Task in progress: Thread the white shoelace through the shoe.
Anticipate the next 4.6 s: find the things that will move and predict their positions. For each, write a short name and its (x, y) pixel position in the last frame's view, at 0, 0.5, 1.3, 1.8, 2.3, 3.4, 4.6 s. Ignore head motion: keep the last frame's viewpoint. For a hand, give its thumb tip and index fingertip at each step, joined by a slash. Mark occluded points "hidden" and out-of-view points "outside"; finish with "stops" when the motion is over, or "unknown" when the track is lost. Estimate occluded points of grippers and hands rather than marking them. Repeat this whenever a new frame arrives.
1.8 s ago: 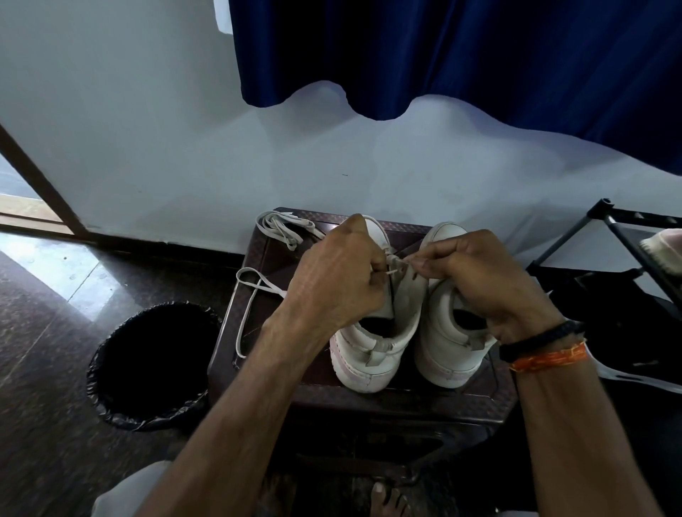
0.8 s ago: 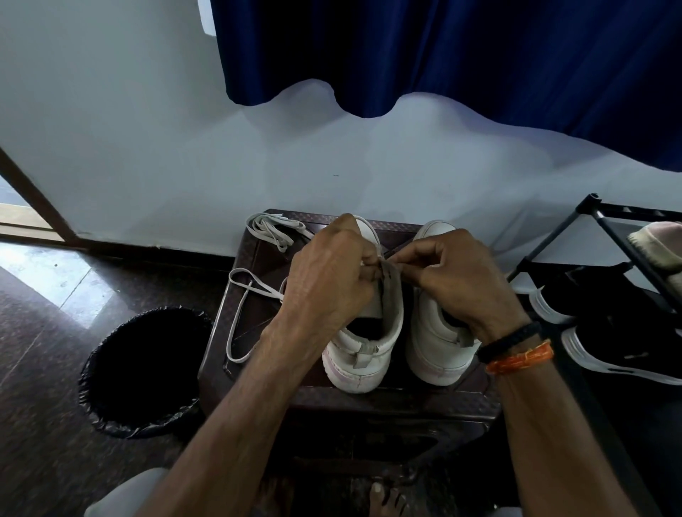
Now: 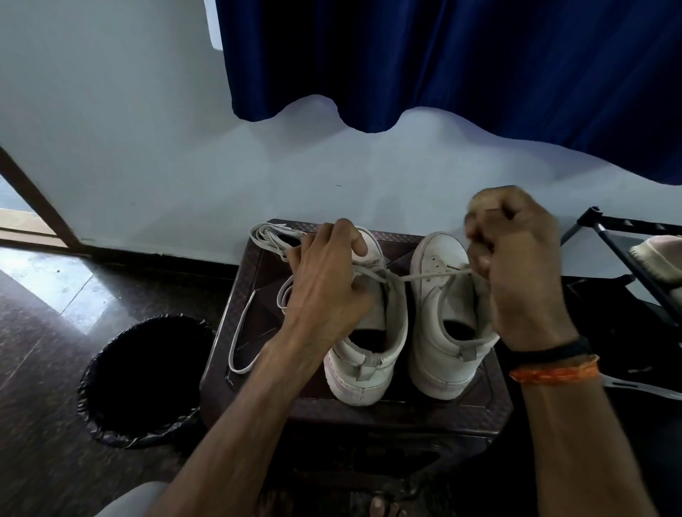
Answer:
white shoelace: (396, 278) (382, 275) (395, 275) (394, 276) (383, 276) (394, 276) (350, 279)
left hand: (354, 283)/(359, 250) (353, 286)/(355, 248) (351, 280)/(350, 272) (358, 279)/(347, 276) (354, 287)/(339, 283) (397, 261)/(393, 262) (344, 290)/(331, 287)
right hand: (478, 211)/(468, 214) (393, 270)/(407, 286) (483, 238)/(470, 236) (468, 244)/(458, 247) (408, 280)/(400, 276) (404, 205)/(379, 226) (354, 277)/(354, 273)

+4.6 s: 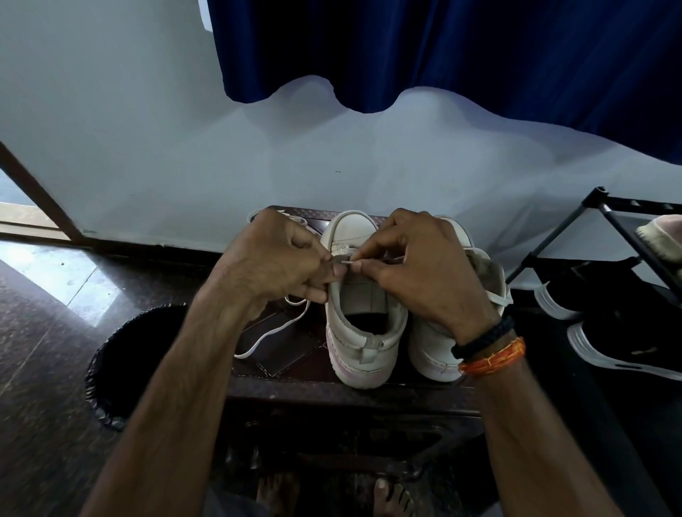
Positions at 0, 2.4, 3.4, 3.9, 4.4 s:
white shoelace: (347, 262) hidden hidden hidden (320, 282)
right hand: (351, 260)/(352, 256) (379, 283)/(393, 237) (369, 272)/(388, 233) (385, 253)/(395, 249) (381, 249)/(382, 244)

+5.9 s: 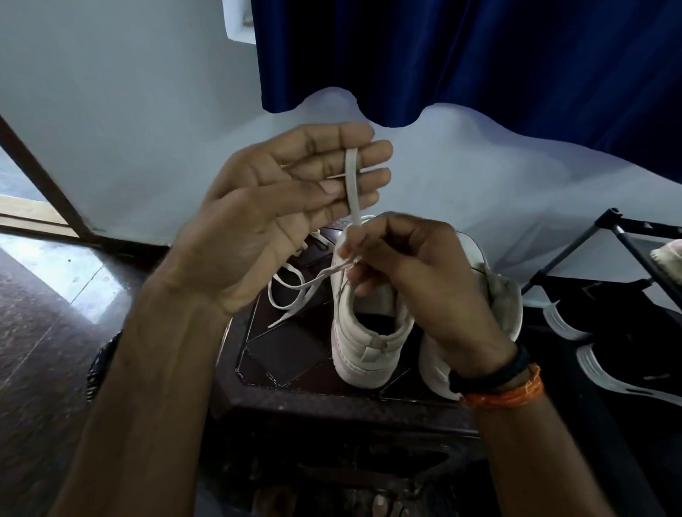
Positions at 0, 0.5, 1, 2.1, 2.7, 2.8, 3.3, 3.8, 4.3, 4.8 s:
white shoelace: (339, 262) (395, 227) (367, 228) (369, 251) (384, 254) (386, 255) (392, 262) (396, 276) stops
right hand: (355, 232)/(352, 254) (482, 171)/(469, 186) (387, 232)/(370, 248) (383, 234)/(392, 231) (399, 231)/(400, 229) (403, 227)/(403, 227) (402, 257)/(417, 263) (403, 275)/(397, 269) (419, 288)/(398, 274) (426, 264)/(413, 269)

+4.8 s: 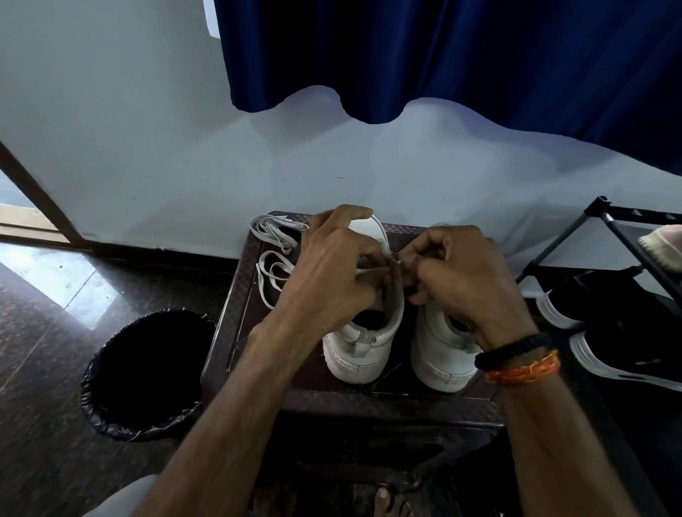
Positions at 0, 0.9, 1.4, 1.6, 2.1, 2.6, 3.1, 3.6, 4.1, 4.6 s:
white shoelace: (386, 267) (404, 269) (394, 268) (406, 269) (404, 268) (403, 269) (385, 266) (404, 268) (391, 262) (404, 262)
left hand: (381, 274)/(387, 266) (369, 276)/(376, 246) (367, 271)/(378, 241) (364, 272)/(377, 241) (363, 273)/(376, 241) (367, 276)/(377, 241) (367, 279)/(378, 240) (375, 277)/(365, 238) (365, 260)/(350, 248) (386, 313)/(382, 289)
right hand: (414, 258)/(401, 264) (505, 199)/(487, 192) (414, 259)/(423, 268) (481, 225)/(479, 231) (498, 230)/(478, 223) (451, 246)/(439, 241) (408, 271)/(396, 264) (424, 226)/(432, 234) (410, 208)/(399, 214) (445, 207)/(406, 200)

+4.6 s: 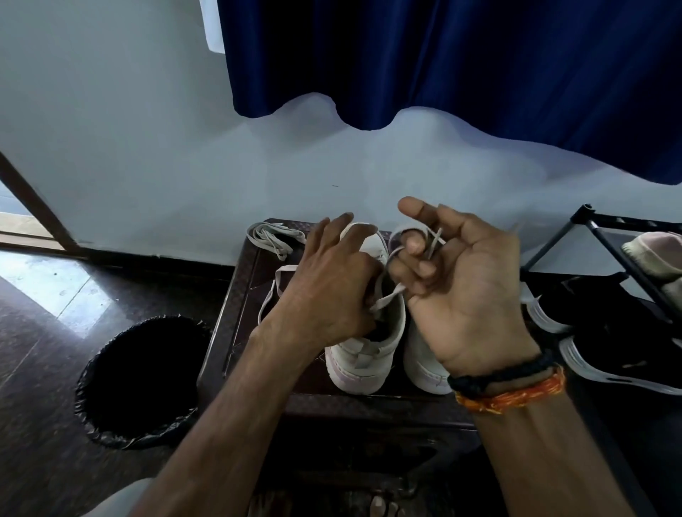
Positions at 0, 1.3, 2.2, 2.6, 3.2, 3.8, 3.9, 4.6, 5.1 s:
white shoelace: (394, 267) (386, 290) (383, 285) (383, 285) (375, 294) (380, 265) (380, 264) (382, 273) (384, 272)
left hand: (379, 316)/(375, 293) (367, 312)/(373, 279) (384, 300)/(374, 277) (379, 289)/(371, 284) (366, 278)/(369, 273) (364, 278)/(374, 272) (364, 277)/(373, 272) (368, 272)/(371, 269) (369, 273)/(373, 268)
right hand: (433, 214)/(396, 207) (377, 310)/(372, 294) (375, 302)/(372, 288) (378, 307)/(398, 313) (394, 292)/(401, 292) (385, 287)/(376, 267) (387, 288)/(383, 270) (377, 324)/(371, 324) (370, 326)/(360, 340)

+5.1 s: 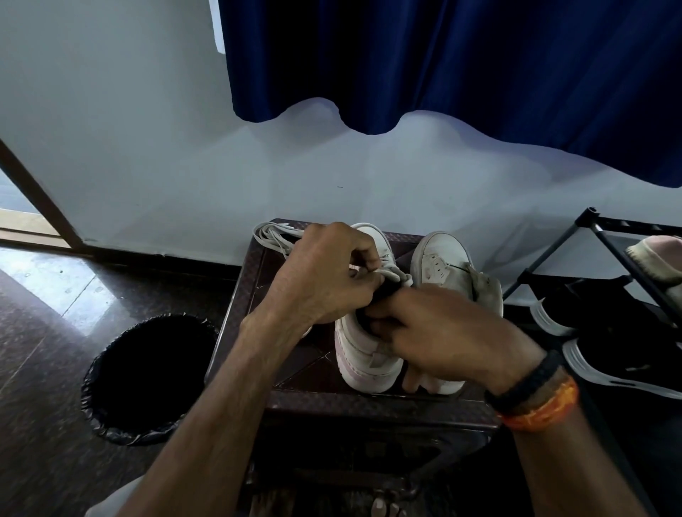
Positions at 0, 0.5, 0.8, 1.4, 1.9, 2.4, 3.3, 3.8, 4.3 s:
white shoelace: (391, 273) (384, 274) (375, 273) (340, 275) (338, 274) (339, 276) (365, 274) (381, 253) (358, 271)
white sneaker with laces: (371, 312) (373, 313) (373, 312) (372, 311) (370, 309) (358, 304) stops
left hand: (375, 274)/(379, 269) (380, 277)/(380, 267) (381, 279)/(380, 263) (372, 304)/(363, 262) (360, 306)/(350, 267) (349, 234)/(373, 233) (349, 276)/(352, 275) (396, 294)/(350, 298) (345, 279)/(341, 257)
right hand: (377, 326)/(366, 340) (394, 278)/(402, 271) (386, 282)/(390, 256) (380, 281)/(384, 272) (390, 267)/(400, 265) (379, 266)/(376, 255) (420, 210)/(407, 234) (425, 208)/(419, 203) (368, 285)/(347, 270)

